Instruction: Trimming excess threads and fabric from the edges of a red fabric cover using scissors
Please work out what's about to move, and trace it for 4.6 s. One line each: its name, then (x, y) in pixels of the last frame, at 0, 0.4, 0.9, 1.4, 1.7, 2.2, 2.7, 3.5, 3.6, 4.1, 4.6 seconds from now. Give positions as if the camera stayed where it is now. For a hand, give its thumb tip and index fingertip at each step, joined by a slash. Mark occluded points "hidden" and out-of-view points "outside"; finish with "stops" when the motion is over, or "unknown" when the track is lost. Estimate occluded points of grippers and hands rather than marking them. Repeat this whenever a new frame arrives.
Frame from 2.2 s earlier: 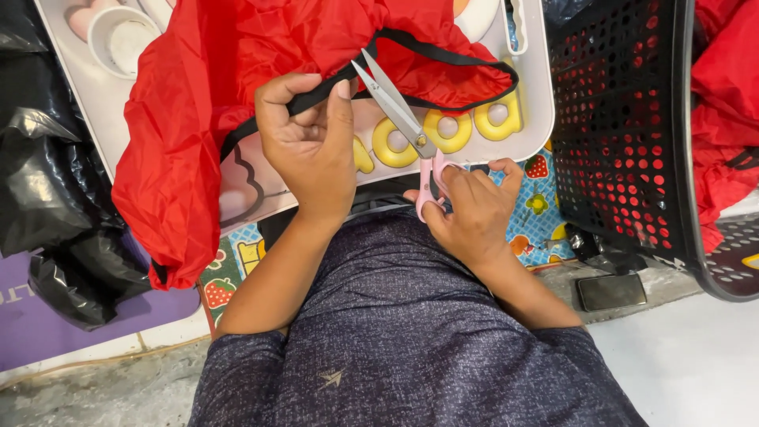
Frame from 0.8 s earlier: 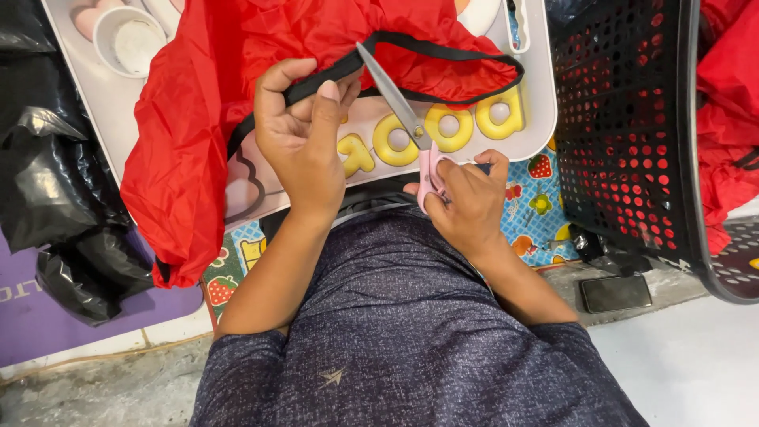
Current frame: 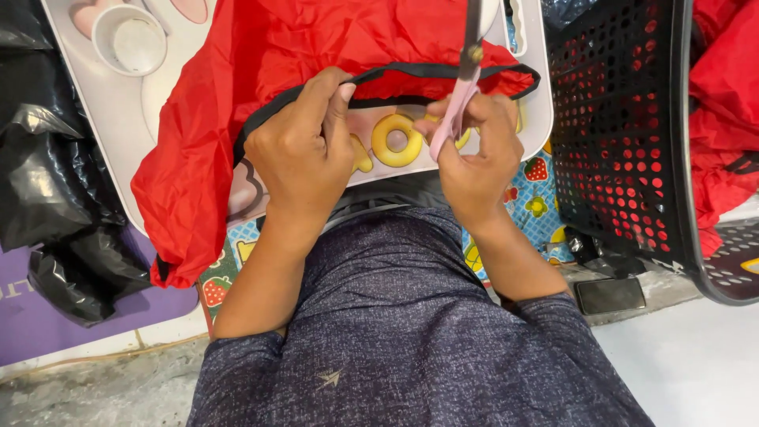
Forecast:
red fabric cover with black trim: (279, 57) (284, 56) (286, 50) (261, 59) (259, 61) (258, 62) (260, 61) (261, 62) (261, 63) (254, 62) (217, 61)
pink-handled scissors: (472, 57) (425, 32) (467, 36) (428, 122) (431, 119) (436, 119) (443, 115) (444, 118) (445, 118) (462, 108) (434, 134)
left hand: (338, 83)/(342, 88) (334, 88)/(343, 110) (348, 87)/(346, 89) (335, 80)/(332, 82) (332, 84)/(335, 81) (336, 86)/(339, 84) (339, 89)/(340, 85) (341, 92)/(342, 88) (342, 91)/(343, 88) (334, 76)/(337, 75) (301, 65)/(279, 49)
right hand: (421, 116)/(441, 112) (390, 85)/(415, 72) (417, 84)/(434, 61) (440, 164)/(462, 165) (435, 166)/(469, 154) (446, 155)/(481, 154) (463, 142)/(487, 154) (489, 147)/(490, 147) (490, 148)/(491, 150) (462, 152)/(495, 168) (424, 173)/(456, 185)

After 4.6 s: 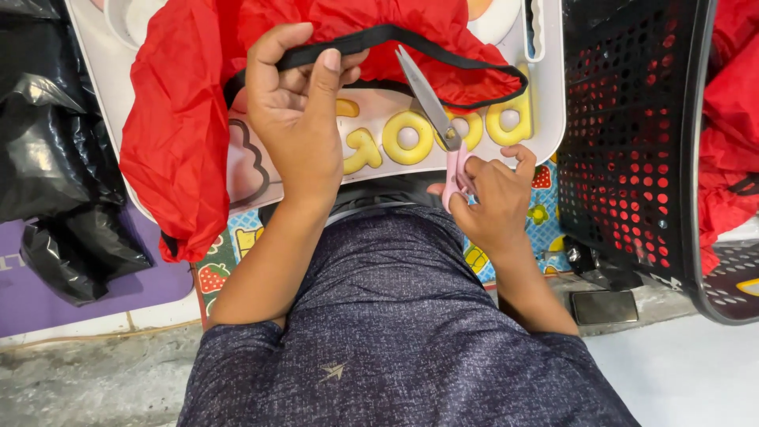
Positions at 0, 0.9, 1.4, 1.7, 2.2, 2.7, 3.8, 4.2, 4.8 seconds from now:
red fabric cover with black trim: (243, 42) (267, 37) (274, 35) (288, 46) (321, 40) (309, 39) (317, 31) stops
pink-handled scissors: (449, 134) (434, 127) (434, 131) (468, 114) (466, 31) (444, 125) (446, 142) (450, 136) (455, 135)
left hand: (329, 52)/(308, 34) (350, 71)/(335, 54) (353, 74)/(340, 62) (360, 73)/(359, 62) (381, 95)/(381, 112) (361, 74)/(372, 76) (361, 74)/(373, 71) (360, 78)/(371, 77) (356, 78)/(369, 78)
right hand: (436, 173)/(468, 187) (431, 165)/(457, 175) (423, 177)/(452, 178) (430, 176)/(451, 171) (425, 74)/(443, 64) (427, 172)/(465, 170) (437, 186)/(470, 182) (440, 178)/(470, 182) (440, 176)/(475, 194)

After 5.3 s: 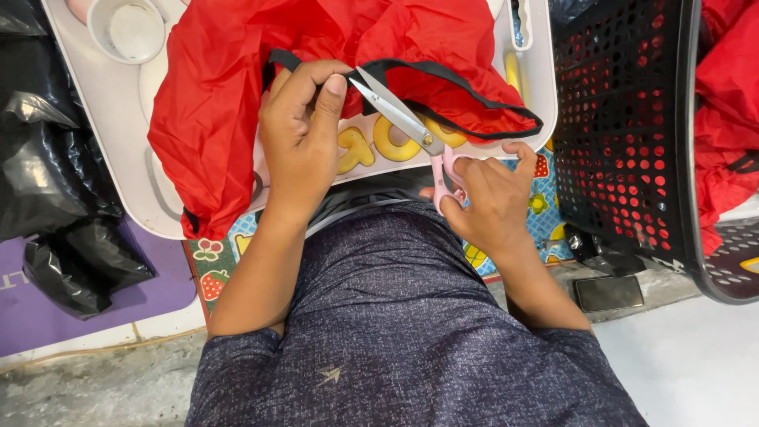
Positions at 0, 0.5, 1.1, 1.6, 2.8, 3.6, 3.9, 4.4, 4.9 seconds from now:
red fabric cover with black trim: (287, 38) (291, 31) (282, 15) (280, 29) (317, 46) (308, 43) (307, 46) (311, 45) (294, 55)
pink-handled scissors: (428, 140) (495, 126) (565, 142) (479, 178) hidden (469, 206) (469, 206) hidden hidden
left hand: (338, 77)/(350, 74) (353, 82)/(340, 75) (308, 50)/(289, 34) (313, 62)/(261, 30) (272, 85)/(245, 78) (203, 90)/(200, 83) (189, 98)/(166, 74) (208, 84)/(202, 79) (369, 114)/(373, 108)
right hand: (426, 179)/(457, 173) (463, 163)/(489, 189) (532, 161)/(546, 169) (466, 193)/(478, 196) (420, 70)/(422, 75) (458, 74)/(464, 76) (457, 75)/(462, 81) (441, 74)/(440, 72) (430, 77)/(423, 75)

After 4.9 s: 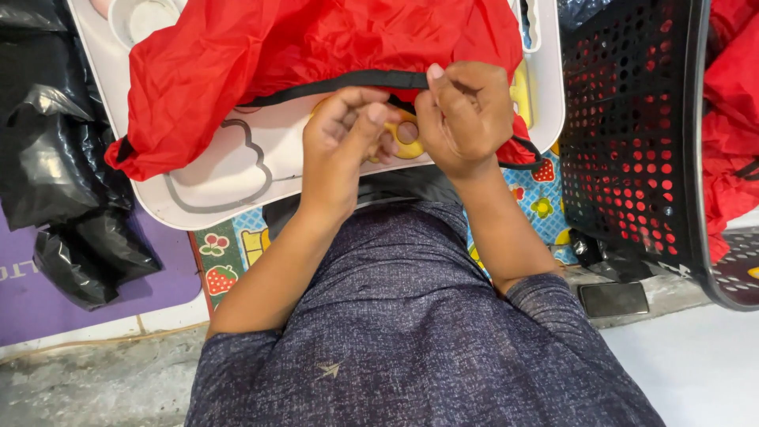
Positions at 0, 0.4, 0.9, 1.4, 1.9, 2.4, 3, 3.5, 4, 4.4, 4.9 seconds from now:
left hand: (380, 106)/(384, 102) (378, 84)/(389, 93) (384, 95)/(385, 113) (388, 93)/(384, 102) (395, 101)/(389, 103) (391, 99)/(386, 104) (387, 99)/(379, 114) (387, 102)/(379, 118) (385, 101)/(379, 114) (386, 103)/(378, 117) (389, 104)/(382, 102)
right hand: (440, 72)/(434, 68) (431, 87)/(433, 84) (437, 90)/(438, 87) (428, 91)/(430, 76) (427, 89)/(428, 93) (419, 98)/(423, 93) (418, 99)/(414, 99) (422, 92)/(419, 90) (415, 102)/(418, 98) (420, 101)/(424, 106) (420, 91)/(418, 100)

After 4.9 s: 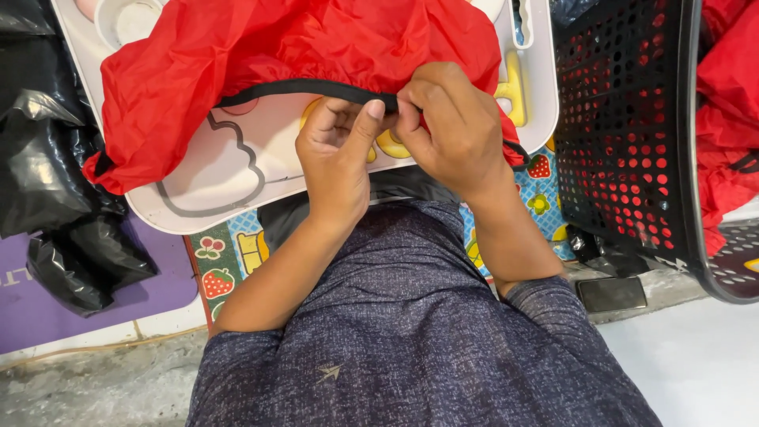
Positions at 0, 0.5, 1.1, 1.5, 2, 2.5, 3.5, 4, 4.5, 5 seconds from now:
red fabric cover with black trim: (296, 52) (292, 51) (297, 50) (297, 49) (298, 49) (283, 35) (223, 15) (230, 17) stops
pink-handled scissors: hidden hidden hidden hidden hidden (479, 196) (486, 182) (585, 146) (431, 121) (429, 118)
left hand: (380, 104)/(373, 101) (366, 98)/(360, 108) (366, 96)/(361, 104) (368, 96)/(359, 108) (372, 95)/(361, 112) (338, 64)/(337, 80) (313, 21)/outside (322, 23)/outside (322, 44)/(307, 10) (325, 50)/(309, 20)
right hand: (410, 90)/(409, 99) (409, 96)/(406, 88) (405, 92)/(402, 81) (403, 97)/(406, 96) (403, 89)/(405, 94) (558, 162)/(569, 161) (484, 192)/(480, 191) (528, 173)/(550, 170) (410, 186)/(453, 168) (416, 180)/(454, 170)

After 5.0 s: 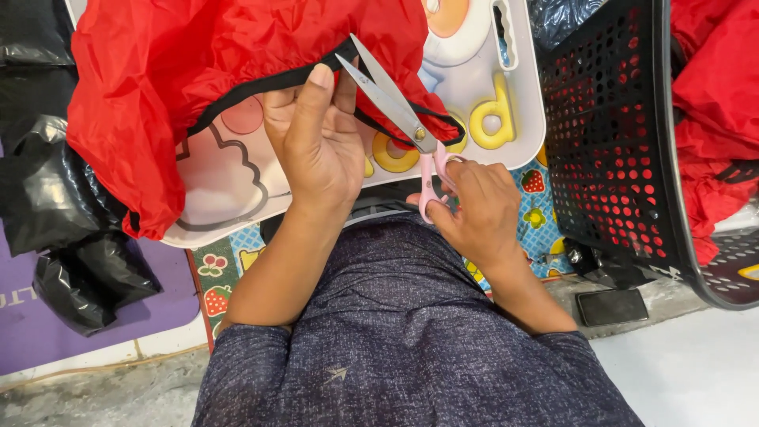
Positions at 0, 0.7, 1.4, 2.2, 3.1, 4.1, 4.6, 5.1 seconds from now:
left hand: (322, 73)/(308, 47) (319, 69)/(303, 42) (312, 70)/(293, 37) (309, 71)/(288, 35) (303, 69)/(289, 44) (296, 68)/(296, 59) (303, 69)/(299, 50) (304, 74)/(292, 52)
right hand: (409, 191)/(445, 181) (414, 186)/(445, 177) (412, 183)/(446, 179) (421, 186)/(448, 182) (404, 181)/(435, 185) (438, 177)/(449, 176) (419, 192)/(454, 180) (407, 205)/(434, 189)

